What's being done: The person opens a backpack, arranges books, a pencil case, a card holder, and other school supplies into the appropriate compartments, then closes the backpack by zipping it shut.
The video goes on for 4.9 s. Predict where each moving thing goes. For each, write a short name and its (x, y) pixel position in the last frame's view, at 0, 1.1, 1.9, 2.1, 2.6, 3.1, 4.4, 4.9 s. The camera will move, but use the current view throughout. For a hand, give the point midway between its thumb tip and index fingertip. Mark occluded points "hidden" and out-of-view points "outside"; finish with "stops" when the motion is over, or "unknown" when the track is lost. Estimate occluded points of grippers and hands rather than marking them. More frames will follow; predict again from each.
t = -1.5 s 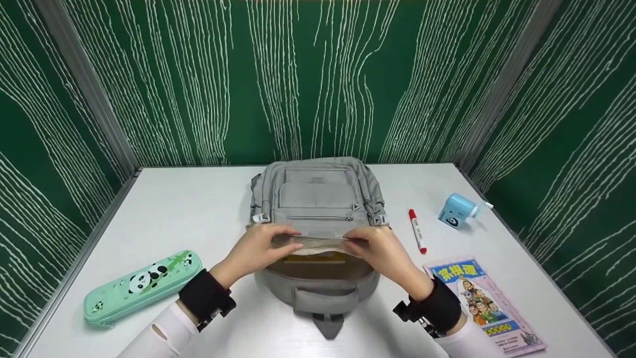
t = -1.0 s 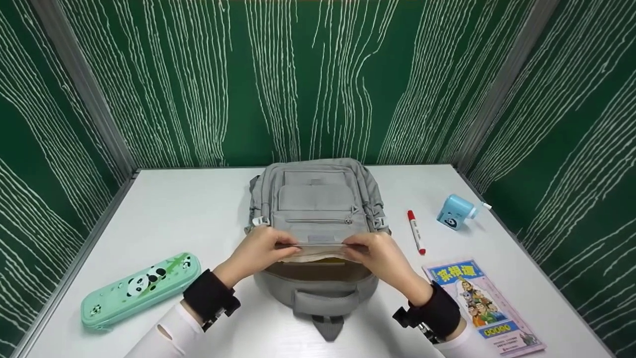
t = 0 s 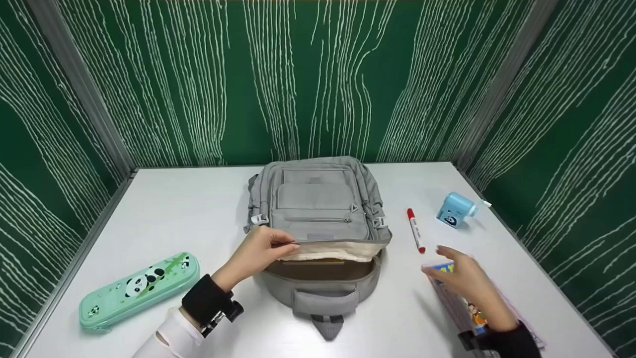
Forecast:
pink illustrated book: (475, 312) (476, 303) (470, 303) (466, 302) (450, 299) (430, 297) (328, 261) (325, 260)
left hand: (313, 246) (312, 248) (312, 247) (312, 246) (311, 241) (311, 239) (311, 228) (310, 228)
right hand: (442, 256) (502, 310) (502, 307) (503, 301) (490, 286) (469, 285) (364, 239) unknown

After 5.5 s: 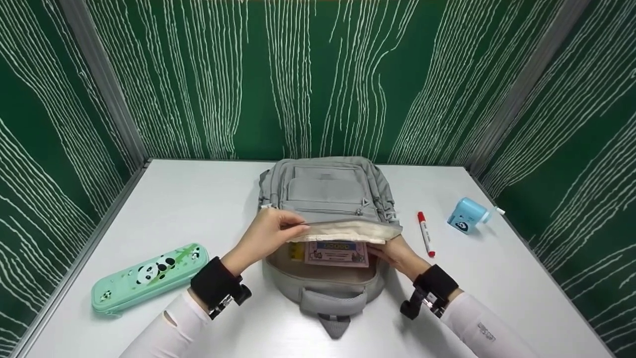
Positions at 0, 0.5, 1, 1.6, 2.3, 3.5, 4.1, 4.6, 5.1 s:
left hand: (321, 226) (321, 228) (321, 242) (316, 268) (315, 273) (317, 275) (316, 283) stops
right hand: (376, 230) (409, 233) (385, 246) (387, 268) (413, 228) (413, 227) (417, 227) (418, 242) (418, 268)

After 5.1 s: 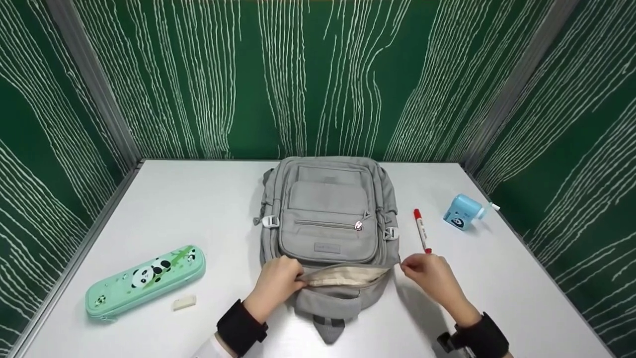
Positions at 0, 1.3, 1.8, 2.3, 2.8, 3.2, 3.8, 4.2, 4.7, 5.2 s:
gray backpack: (329, 232) (329, 232) (330, 232) (330, 231) (329, 229) (329, 228) (327, 219) stops
left hand: (313, 282) (311, 260) (319, 242) (320, 244) (324, 243) (326, 241) (335, 240) (332, 241) (302, 248) (306, 247)
right hand: (415, 266) (386, 292) (388, 294) (389, 290) (396, 283) (395, 281) (385, 280) (386, 279) (387, 279) (393, 274)

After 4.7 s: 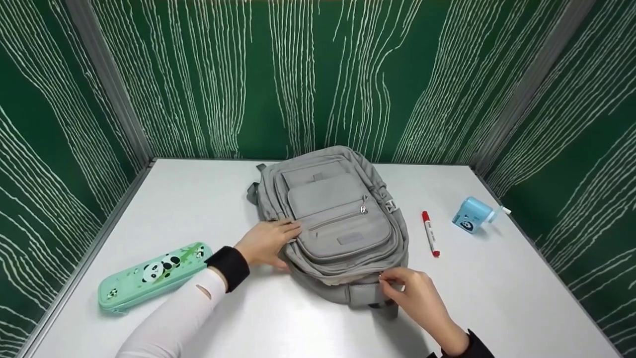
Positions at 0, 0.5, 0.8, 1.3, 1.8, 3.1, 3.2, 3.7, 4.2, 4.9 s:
gray backpack: (334, 221) (332, 217) (328, 215) (320, 213) stops
left hand: (308, 247) (313, 247) (316, 256) (337, 263) (333, 264) (303, 237) (304, 238) (308, 236) (311, 238) (312, 244)
right hand: (393, 281) (399, 276) (412, 270) (407, 268) (409, 268) (412, 267) (414, 266) (416, 263) stops

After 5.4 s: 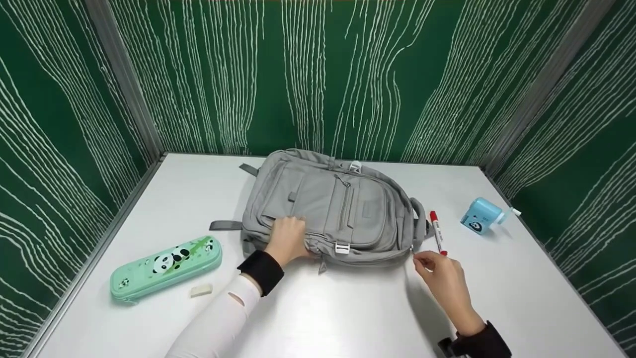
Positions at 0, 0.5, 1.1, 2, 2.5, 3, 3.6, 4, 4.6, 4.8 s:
left hand: (320, 240) (319, 237) (320, 243) (321, 240) (320, 242) (320, 243) (320, 243) (318, 238) (302, 236) (304, 238)
right hand: (427, 259) (427, 255) (421, 266) (430, 254) (438, 252) (437, 246) (410, 278) (406, 279) (412, 278) (414, 277)

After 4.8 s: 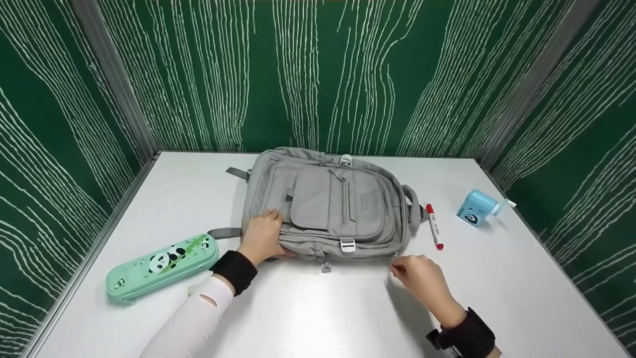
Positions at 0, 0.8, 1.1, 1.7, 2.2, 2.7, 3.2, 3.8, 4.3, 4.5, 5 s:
left hand: (300, 234) (311, 243) (311, 243) (311, 243) (311, 242) (311, 241) (310, 241) (293, 229) (286, 217) (288, 221) (346, 258)
right hand: (411, 270) (391, 272) (382, 275) (362, 274) (377, 274) (401, 233) (391, 233) (379, 246) (365, 253) (370, 260) (395, 245)

